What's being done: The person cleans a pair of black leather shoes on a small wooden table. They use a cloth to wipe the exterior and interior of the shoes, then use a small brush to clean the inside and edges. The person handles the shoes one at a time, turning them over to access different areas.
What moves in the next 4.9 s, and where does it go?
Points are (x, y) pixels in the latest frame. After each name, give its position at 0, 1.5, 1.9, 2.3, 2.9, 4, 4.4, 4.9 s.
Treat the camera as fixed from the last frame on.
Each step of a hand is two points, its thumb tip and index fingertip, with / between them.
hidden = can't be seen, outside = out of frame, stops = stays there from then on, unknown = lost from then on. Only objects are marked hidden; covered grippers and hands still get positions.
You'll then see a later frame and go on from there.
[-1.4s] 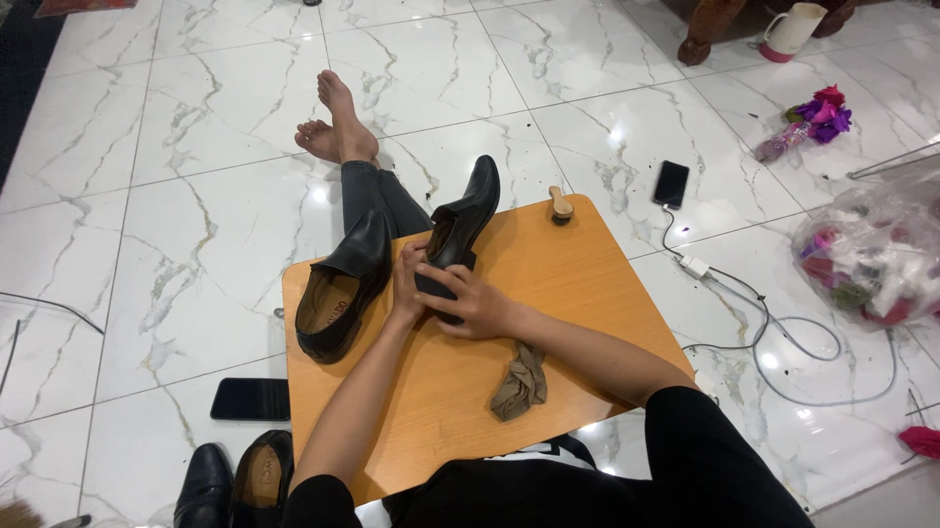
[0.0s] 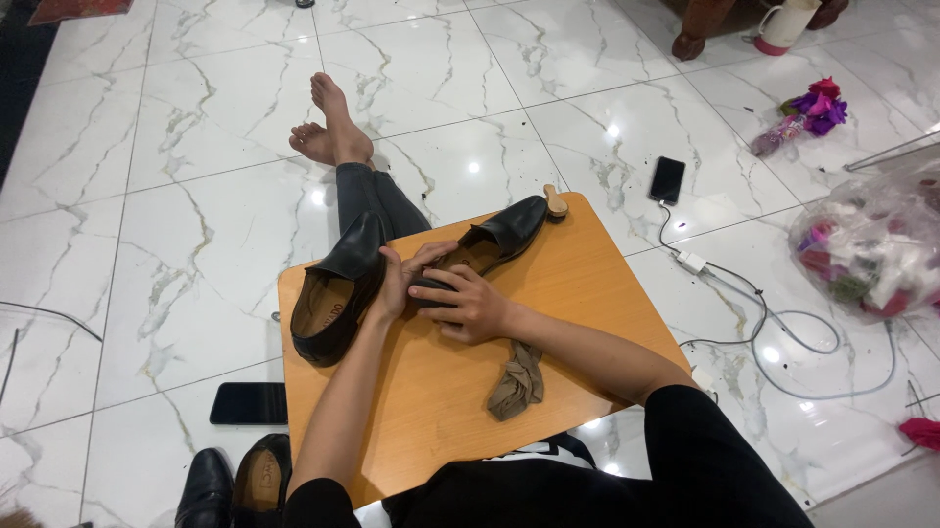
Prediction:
black oval shoe polishing sponge: (429, 290) (444, 257) (447, 259) (461, 249) (448, 258) (460, 253) (465, 242) (493, 224)
left hand: (383, 246)/(451, 240) (467, 292)/(446, 261) (461, 284)/(444, 267) (469, 284)/(448, 256) (463, 290)/(447, 264) (471, 294)/(447, 253) (472, 290)/(446, 252) (465, 289)/(439, 250)
right hand: (434, 317)/(417, 313) (445, 276)/(428, 253) (444, 270)/(431, 246) (451, 265)/(441, 244) (443, 272)/(433, 252) (453, 266)/(440, 249) (460, 260)/(452, 248) (493, 229)/(486, 208)

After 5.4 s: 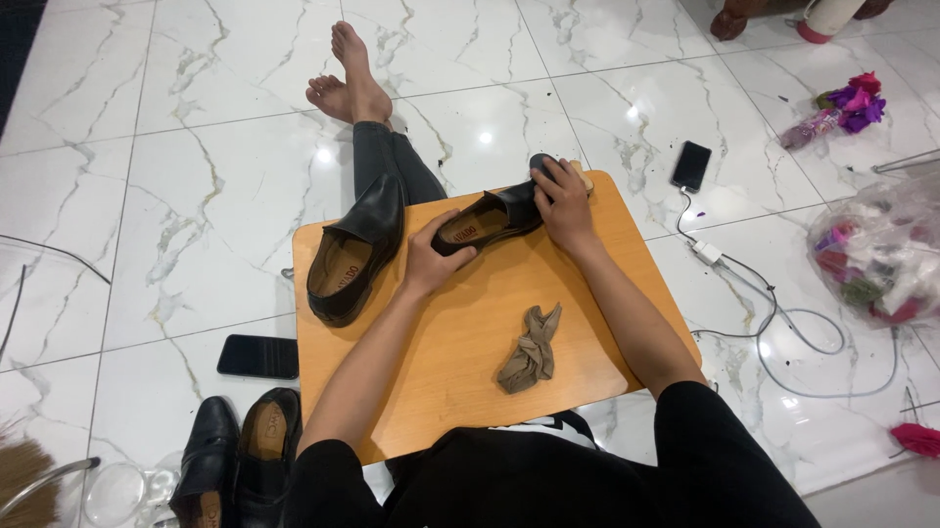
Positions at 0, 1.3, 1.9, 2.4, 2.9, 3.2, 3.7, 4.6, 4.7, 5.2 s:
black leather loafer: (499, 216) (477, 215) (483, 206) (490, 202) (490, 206) (491, 201) (490, 201) (490, 204) (491, 206) (492, 229)
black oval shoe polishing sponge: (545, 172) (500, 205) (516, 187) (463, 250) (473, 239) (473, 233) (549, 177) (534, 190) (546, 183) (512, 203)
left hand: (476, 251)/(459, 210) (449, 214)/(435, 208) (429, 210)/(432, 204) (415, 215)/(438, 217) (410, 222)/(437, 231) (407, 224)/(435, 231) (464, 229)/(441, 231) (464, 228)/(443, 231) (468, 234)/(444, 233) (459, 255)/(443, 242)
right hand: (537, 187)/(529, 171) (494, 228)/(497, 199) (513, 207)/(512, 177) (472, 264)/(451, 248) (473, 258)/(462, 232) (475, 252)/(464, 229) (541, 191)/(544, 160) (529, 206)/(528, 174) (540, 197)/(539, 168) (511, 218)/(506, 193)

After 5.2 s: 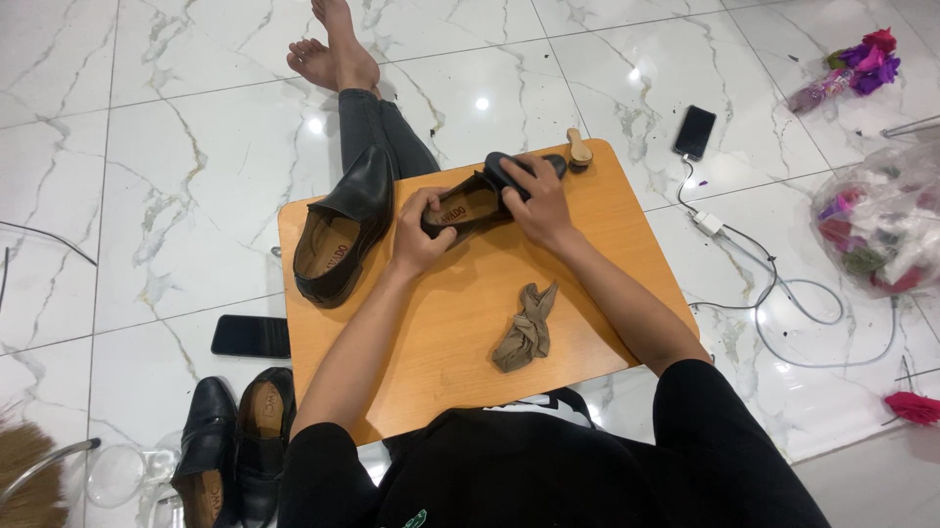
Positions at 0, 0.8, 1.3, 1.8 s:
black leather loafer: (486, 199) (477, 209) (458, 242) (424, 267)
black oval shoe polishing sponge: (507, 172) (512, 183) (486, 213) (451, 224)
left hand: (451, 229)/(434, 215) (417, 214)/(419, 172) (418, 207)/(407, 159) (411, 219)/(414, 177)
right hand: (506, 188)/(501, 161) (515, 189)/(503, 174) (488, 223)/(478, 207) (456, 245)/(451, 209)

